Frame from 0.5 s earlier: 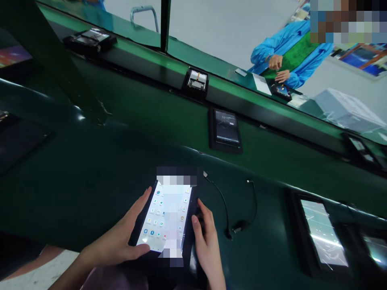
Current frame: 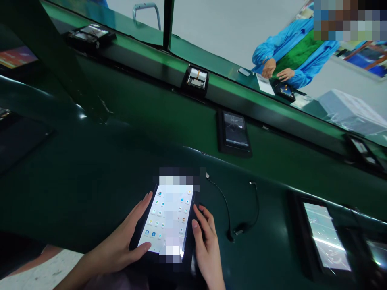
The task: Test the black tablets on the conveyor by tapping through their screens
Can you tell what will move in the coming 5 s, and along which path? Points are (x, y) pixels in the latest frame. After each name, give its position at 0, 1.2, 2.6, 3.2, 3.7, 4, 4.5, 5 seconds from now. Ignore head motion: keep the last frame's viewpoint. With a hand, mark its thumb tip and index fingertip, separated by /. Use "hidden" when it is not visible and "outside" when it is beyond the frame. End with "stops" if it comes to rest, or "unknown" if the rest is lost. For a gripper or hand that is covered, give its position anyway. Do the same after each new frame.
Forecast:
black tablet in a tray: (168, 215) (168, 216) (170, 207) (170, 208) (169, 207) (169, 209) (171, 210) (172, 209)
short black USB cable: (225, 201) (220, 207) (140, 155) (137, 154) stops
left hand: (145, 238)/(145, 198) (152, 239)/(149, 196) (156, 237)/(150, 210) (155, 239)/(151, 212) (161, 242)/(151, 211) (162, 241)/(153, 211) (161, 243)/(152, 213) (160, 245)/(155, 217)
right hand: (195, 220)/(192, 207) (220, 238)/(225, 248) (168, 155)/(169, 158) (166, 157)/(167, 159) (172, 165)/(171, 159) (168, 232)/(189, 195) (189, 224)/(187, 213) (180, 243)/(178, 251)

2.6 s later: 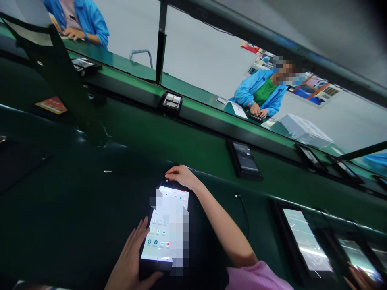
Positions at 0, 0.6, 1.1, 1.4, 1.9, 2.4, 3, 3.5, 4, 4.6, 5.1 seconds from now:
left hand: (154, 261)/(148, 229) (153, 264)/(149, 231) (160, 264)/(149, 230) (161, 263)/(150, 230) (160, 265)/(150, 232) (158, 268)/(153, 237) (157, 269)/(154, 232) (158, 267)/(151, 228) (158, 266)/(152, 227) (157, 271)/(153, 236) (157, 265)/(153, 232)
right hand: (164, 173)/(165, 176) (162, 176)/(163, 177) (168, 182)/(167, 176) (166, 252)/(186, 209) (187, 239)/(184, 227) (179, 258)/(178, 269) (187, 260)/(181, 268) (188, 250)/(182, 249) (194, 241)/(190, 257) (160, 236)/(160, 209) (208, 197)/(205, 186)

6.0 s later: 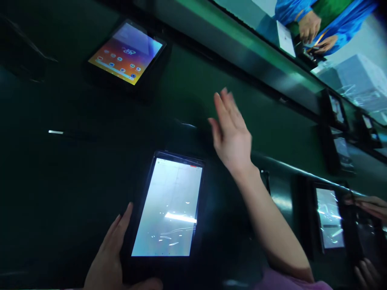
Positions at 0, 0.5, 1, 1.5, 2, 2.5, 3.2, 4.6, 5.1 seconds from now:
black tablet in a tray: (167, 206) (168, 205) (168, 204) (170, 202) (175, 203) stops
short black USB cable: (99, 138) (99, 138) (99, 138) (99, 138) (99, 138) (99, 138) (99, 138) (113, 137) (116, 137)
left hand: (155, 262)/(125, 209) (154, 267)/(129, 207) (155, 260)/(130, 209) (156, 261)/(126, 204) (161, 267)/(137, 214) (166, 264)/(139, 220) (164, 263)/(142, 223) (168, 256)/(146, 211) (162, 253)/(160, 226)
right hand: (207, 125)/(204, 110) (149, 239)/(135, 203) (155, 239)/(140, 210) (232, 112)/(228, 100) (197, 223)/(229, 191) (176, 249)/(214, 212) (175, 251)/(211, 213) (168, 143)/(170, 149) (167, 141)/(172, 149)

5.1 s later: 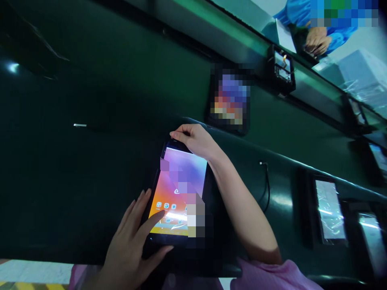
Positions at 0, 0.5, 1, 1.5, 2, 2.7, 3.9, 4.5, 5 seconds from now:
short black USB cable: (121, 129) (133, 123) outside (266, 206) stops
left hand: (164, 236)/(161, 210) (165, 237)/(160, 208) (164, 227)/(153, 192) (168, 212)/(155, 176) (164, 211)/(153, 176) (167, 222)/(157, 179) (163, 226)/(156, 179) (165, 215)/(156, 176) (160, 208)/(154, 175)
right hand: (168, 133)/(173, 141) (177, 119)/(178, 126) outside/(379, 245) (267, 245)/(275, 230) (229, 222)/(229, 208) (212, 222)/(211, 206) stops

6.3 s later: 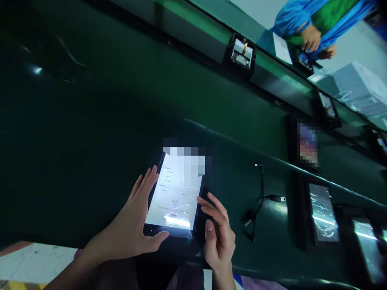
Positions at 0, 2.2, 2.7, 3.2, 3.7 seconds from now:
black tablet in a tray: (175, 191) (191, 181) (193, 184) (184, 190) (184, 188)
right hand: (207, 222)/(200, 211) (238, 176)/(233, 159) (239, 189)/(226, 177) (226, 216)/(210, 207) (203, 214)/(188, 211)

